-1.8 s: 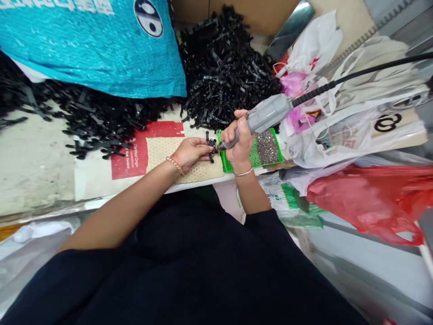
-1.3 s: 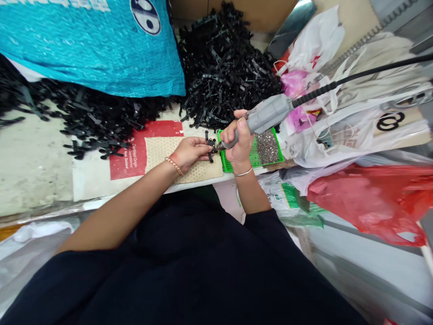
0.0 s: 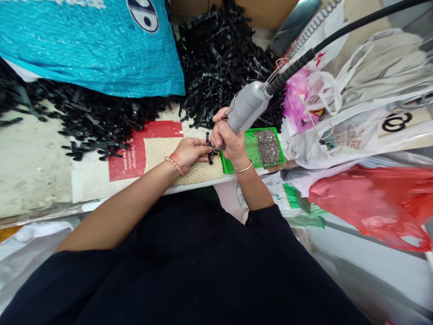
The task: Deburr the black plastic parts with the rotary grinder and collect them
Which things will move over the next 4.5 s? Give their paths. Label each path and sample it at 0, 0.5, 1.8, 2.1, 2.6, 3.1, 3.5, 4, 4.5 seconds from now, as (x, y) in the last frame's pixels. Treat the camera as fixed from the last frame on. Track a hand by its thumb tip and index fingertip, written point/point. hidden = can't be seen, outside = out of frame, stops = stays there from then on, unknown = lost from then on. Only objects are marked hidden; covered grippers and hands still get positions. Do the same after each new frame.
grey corded rotary tool: (242, 112) (232, 120) (275, 117) stops
right hand: (218, 118)/(214, 120) (220, 130)/(215, 127) (259, 115)/(251, 117) (262, 115)/(253, 117) (258, 117)/(249, 116) stops

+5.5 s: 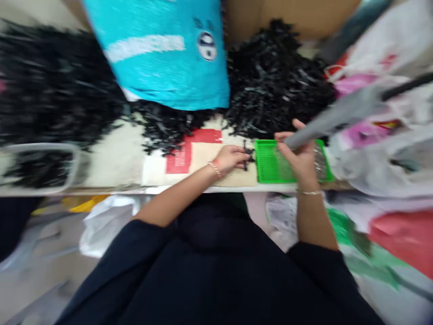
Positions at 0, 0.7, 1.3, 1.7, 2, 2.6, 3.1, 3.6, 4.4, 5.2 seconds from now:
grey corded rotary tool: (329, 120) (315, 115) (315, 115) (315, 115) (315, 115) (315, 115) (314, 117) (308, 144) (307, 144) (313, 138)
right hand: (278, 146)/(288, 126) (260, 162)/(257, 158) (274, 169)/(260, 162) unknown

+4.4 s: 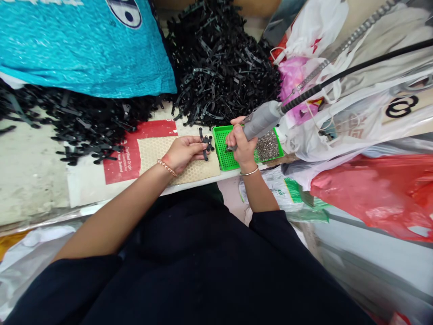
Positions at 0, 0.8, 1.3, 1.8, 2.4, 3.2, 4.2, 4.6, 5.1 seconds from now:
grey corded rotary tool: (256, 125) (258, 118) (261, 112) (261, 112) (255, 113) (249, 115) (278, 106) (263, 102) (265, 104)

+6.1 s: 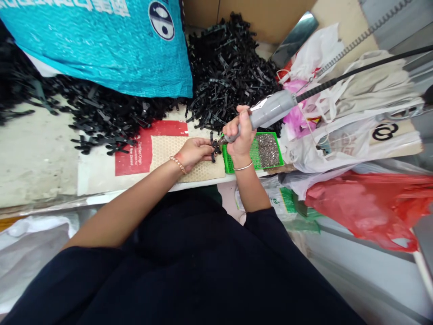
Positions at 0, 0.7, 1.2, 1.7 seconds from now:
grey corded rotary tool: (262, 116) (261, 116) (253, 114) (252, 112)
right hand: (245, 107)/(233, 104) (243, 110)/(232, 109) (231, 108)/(224, 112) (226, 112)/(226, 114)

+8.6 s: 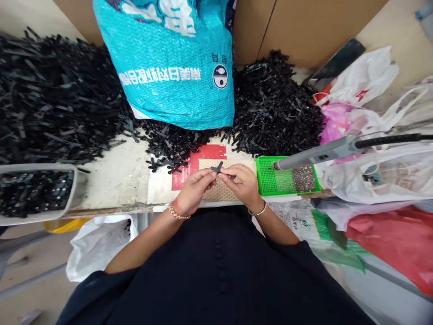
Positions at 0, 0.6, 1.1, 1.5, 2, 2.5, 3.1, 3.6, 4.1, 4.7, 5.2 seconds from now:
short black plastic link: (216, 169) (210, 170) (181, 178) (181, 170) (207, 176) (211, 182) (212, 187) (213, 188) stops
curved black plastic strip: (226, 174) (220, 176) (188, 186) (189, 178) (214, 189) (220, 194) (216, 198) stops
black plastic piece with rounded ends: hidden hidden (195, 149) (205, 144) (218, 175) (217, 178) (214, 184) (214, 178) (215, 176) stops
left hand: (220, 175)/(218, 180) (214, 170)/(211, 177) (180, 180)/(181, 188) (181, 172)/(180, 182) (205, 176)/(212, 179) (219, 188)/(215, 196) (215, 191)/(211, 200) (218, 193)/(218, 199) (217, 191)/(216, 196) stops
right hand: (220, 176)/(219, 173) (219, 180)/(215, 169) (197, 152)/(193, 148) (203, 148)/(205, 144) (220, 171)/(217, 171) (221, 185)/(215, 172) (219, 191)/(213, 182) (216, 183)/(214, 175) (216, 180)/(216, 173) (217, 177)/(216, 172) (218, 176)/(217, 171)

